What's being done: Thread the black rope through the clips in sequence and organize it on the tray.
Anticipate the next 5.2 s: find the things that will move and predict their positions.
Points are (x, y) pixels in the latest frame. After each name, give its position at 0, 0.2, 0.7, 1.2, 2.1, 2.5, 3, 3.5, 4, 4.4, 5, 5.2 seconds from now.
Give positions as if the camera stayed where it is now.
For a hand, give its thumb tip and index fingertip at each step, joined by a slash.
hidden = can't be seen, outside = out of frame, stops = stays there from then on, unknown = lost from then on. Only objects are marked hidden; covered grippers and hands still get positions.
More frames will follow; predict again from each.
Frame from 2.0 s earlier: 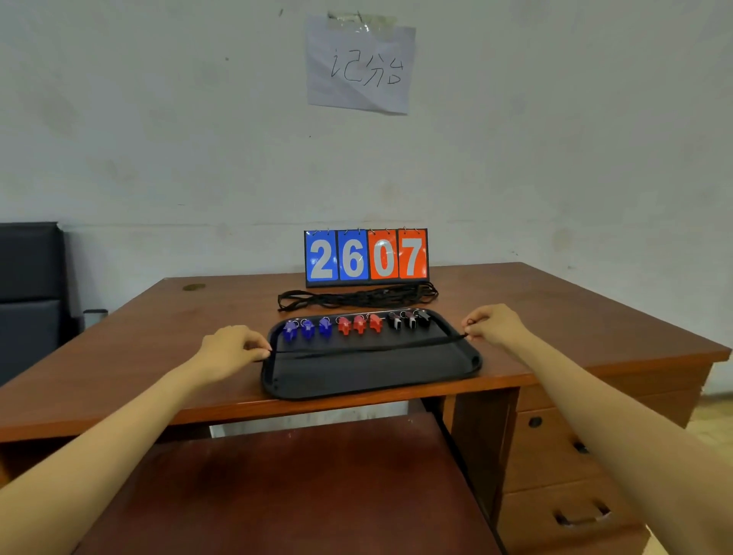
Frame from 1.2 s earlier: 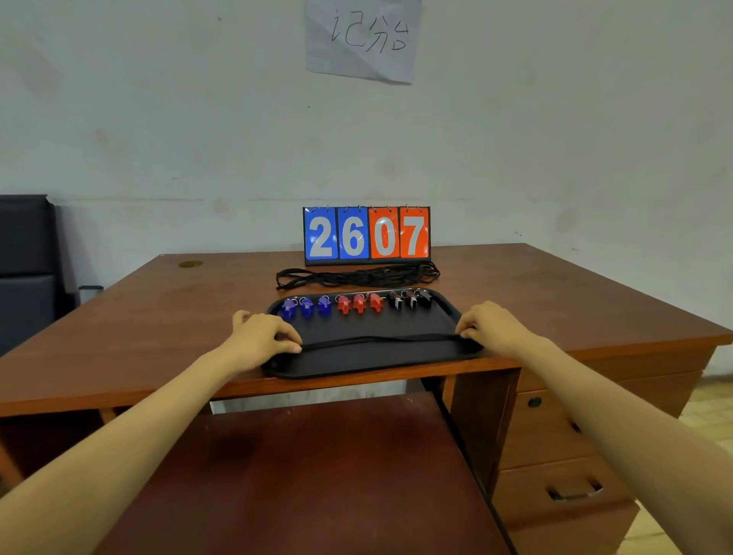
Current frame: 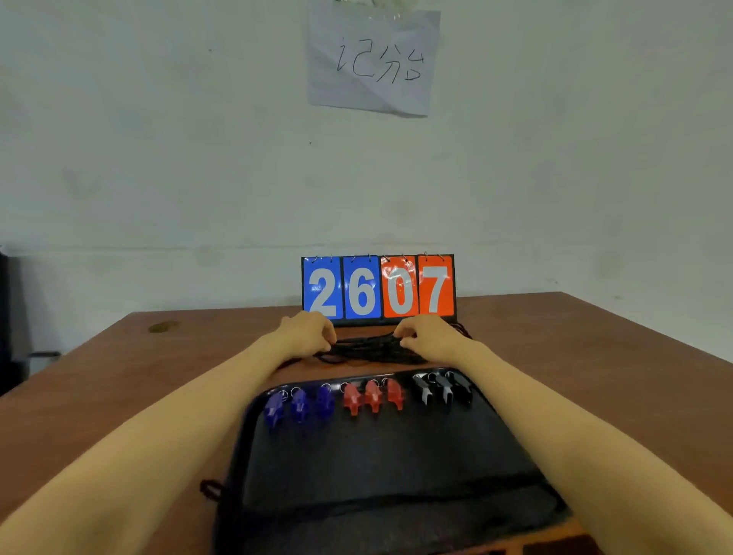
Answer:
black lanyard rope: hidden (360, 344) (369, 286) (386, 277) (344, 303) (344, 289) (347, 257) (373, 307) (392, 468) (401, 473) (395, 481) (395, 480)
left hand: (328, 344)/(335, 339) (342, 344)/(349, 330) (364, 313)/(361, 301) (381, 283)/(386, 296) (346, 260)/(350, 266) (345, 244)/(349, 248) (334, 250)/(325, 262) (259, 308)/(259, 316) (258, 440)/(249, 449) (264, 478)/(248, 491) (260, 496)/(257, 514) (273, 494)/(263, 505)
right hand: (402, 342)/(395, 335) (376, 345)/(370, 328) (378, 283)/(373, 287) (437, 236)/(429, 238) (408, 298)/(414, 277) (339, 305)/(343, 312) (413, 227)/(419, 230) (502, 298)/(496, 297) (544, 423)/(541, 420) (553, 447)/(551, 461) (541, 457)/(523, 456) (534, 459)/(509, 442)

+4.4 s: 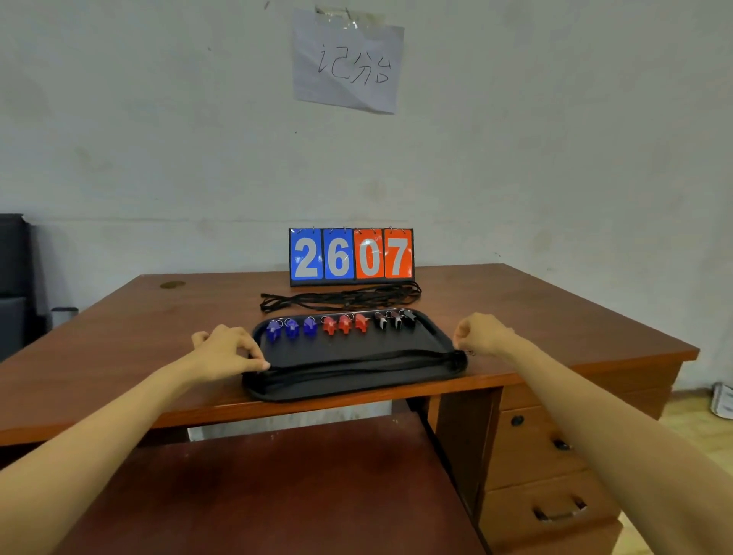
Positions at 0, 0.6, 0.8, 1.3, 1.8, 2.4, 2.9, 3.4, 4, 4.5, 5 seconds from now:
black lanyard rope: hidden hidden hidden hidden (343, 306) (368, 270) (360, 218) (368, 272) (360, 360) (352, 361) (352, 361)
left hand: (273, 361)/(263, 368) (272, 368)/(271, 374) (280, 364)/(275, 370) (336, 296)/(336, 297) (337, 305)/(335, 305) (362, 259)/(365, 255) (331, 221)/(335, 228) (284, 264)/(288, 270) (277, 339)/(275, 344) (292, 358)/(292, 349) (295, 365)/(294, 353)
right hand: (459, 344)/(456, 351) (452, 350)/(442, 352) (447, 351)/(434, 345) (394, 298)/(388, 297) (357, 298)/(347, 295) (359, 250)/(360, 247) (434, 204)/(435, 202) (452, 267)/(452, 271) (457, 333)/(453, 340) (450, 333)/(443, 311) (433, 349)/(425, 337)

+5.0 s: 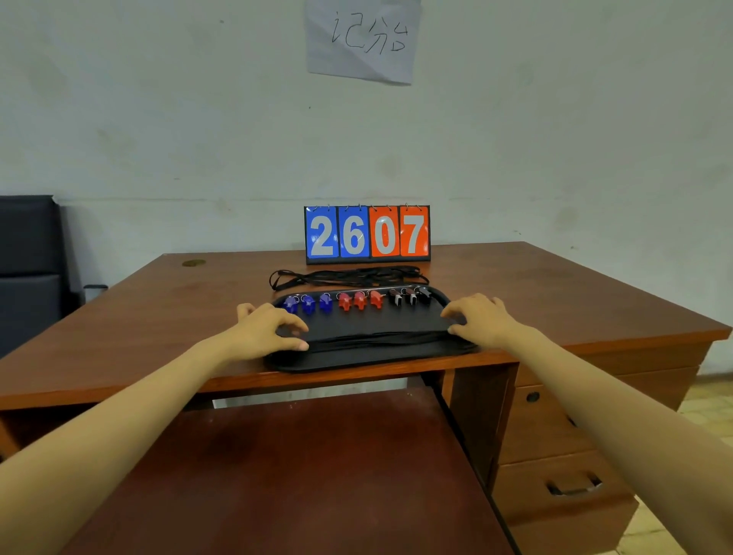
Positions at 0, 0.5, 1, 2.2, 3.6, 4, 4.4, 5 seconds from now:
black lanyard rope: hidden hidden (359, 275) (355, 196) (361, 273) (374, 320) (374, 330) (373, 333)
left hand: (311, 338)/(310, 327) (342, 276)/(343, 275) (344, 278)/(342, 282) (346, 195)/(347, 200) (294, 268)/(294, 276) (286, 310)/(289, 313) (287, 321)/(284, 331) (315, 328)/(310, 327)
right hand: (447, 324)/(440, 313) (399, 270)/(394, 268) (372, 273)/(372, 277) (401, 243)/(386, 228) (433, 280)/(437, 279) (472, 312)/(466, 311) (464, 316)/(458, 317) (436, 322)/(435, 314)

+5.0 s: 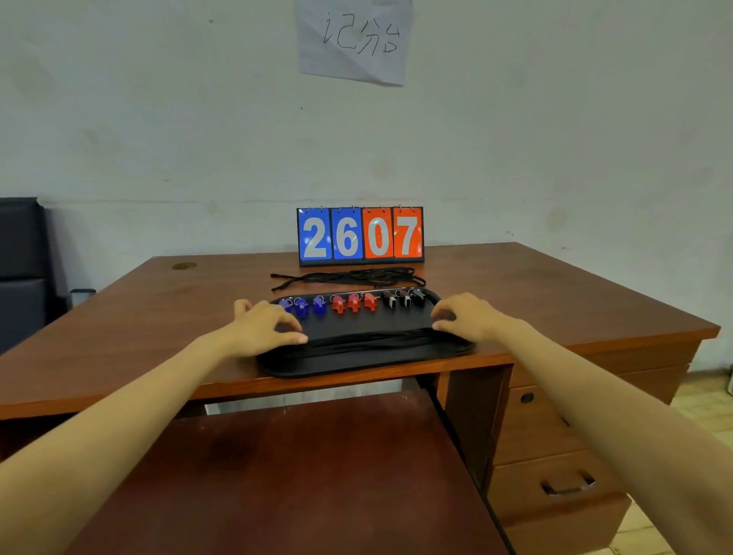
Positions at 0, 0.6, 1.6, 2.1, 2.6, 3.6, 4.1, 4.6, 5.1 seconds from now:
black lanyard rope: hidden (385, 283) (375, 225) (372, 249) (366, 250) (361, 241) (362, 323) (365, 332) (372, 333)
left hand: (309, 332)/(304, 331) (367, 276)/(372, 271) (360, 213)/(366, 215) (373, 196)/(381, 200) (376, 198)/(380, 197) (286, 228)/(287, 233) (281, 310)/(281, 316) (302, 325)/(301, 318) (303, 334)/(306, 336)
right hand: (431, 324)/(430, 316) (403, 271)/(399, 271) (413, 229)/(411, 232) (369, 213)/(368, 227) (369, 214)/(367, 221) (457, 231)/(455, 237) (458, 312)/(460, 318) (452, 304)/(446, 293) (446, 323)/(443, 325)

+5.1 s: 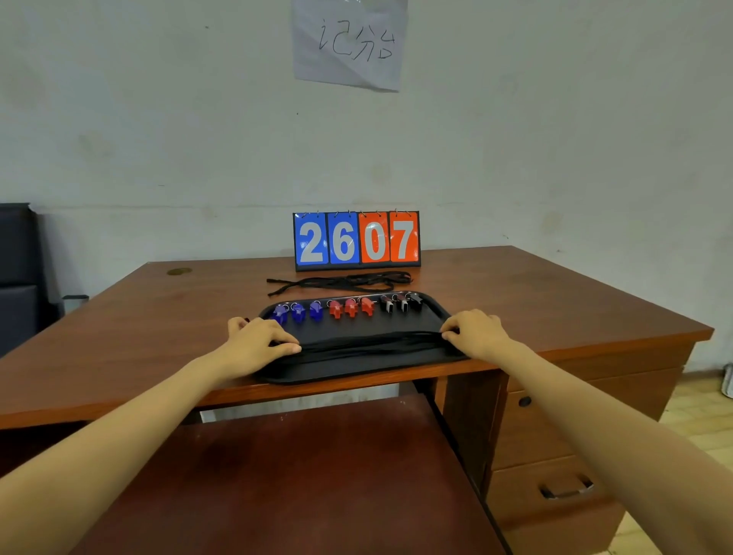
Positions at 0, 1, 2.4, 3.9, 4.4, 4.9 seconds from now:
black lanyard rope: (369, 338) (345, 374) hidden hidden hidden hidden
black lanyard rope: hidden (331, 287) (367, 215) (386, 220) (364, 236) (366, 199)
left hand: (300, 340)/(303, 342) (299, 286)/(295, 282) (342, 212)/(348, 222) (378, 208)/(380, 216) (381, 203)/(391, 215) (284, 195)/(292, 205)
right hand: (443, 328)/(440, 330) (358, 275)/(343, 267) (395, 205)/(393, 208) (398, 218)/(398, 219) (394, 159)/(393, 161) (455, 180)/(452, 186)

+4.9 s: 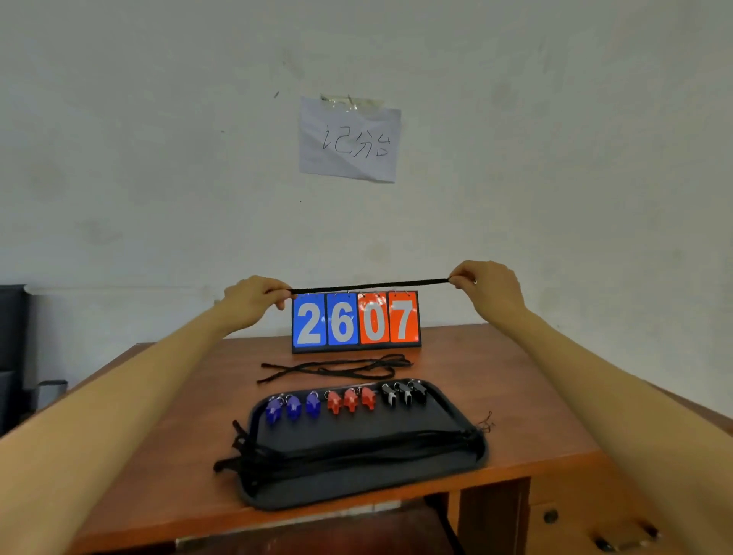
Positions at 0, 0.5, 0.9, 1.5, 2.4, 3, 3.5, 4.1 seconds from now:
black lanyard rope: (366, 286) (363, 415) (363, 433) (368, 434) (362, 458) (362, 458) hidden hidden
black lanyard rope: (341, 365) (341, 365) (341, 365) (341, 365) (341, 365) (362, 361) (390, 349) (377, 347)
left hand: (285, 288)/(292, 296) (262, 418)/(267, 422) (266, 436)/(270, 434) (294, 447)/(298, 441) (355, 367)/(357, 362) (354, 374)/(356, 370) (395, 323)/(392, 316) (387, 301)/(393, 304)
right hand: (455, 274)/(452, 278) (464, 403)/(466, 403) (465, 420)/(463, 423) (459, 435)/(446, 427) (393, 361)/(393, 364) (379, 357)/(379, 358) (393, 307)/(381, 300) (387, 293)/(382, 293)

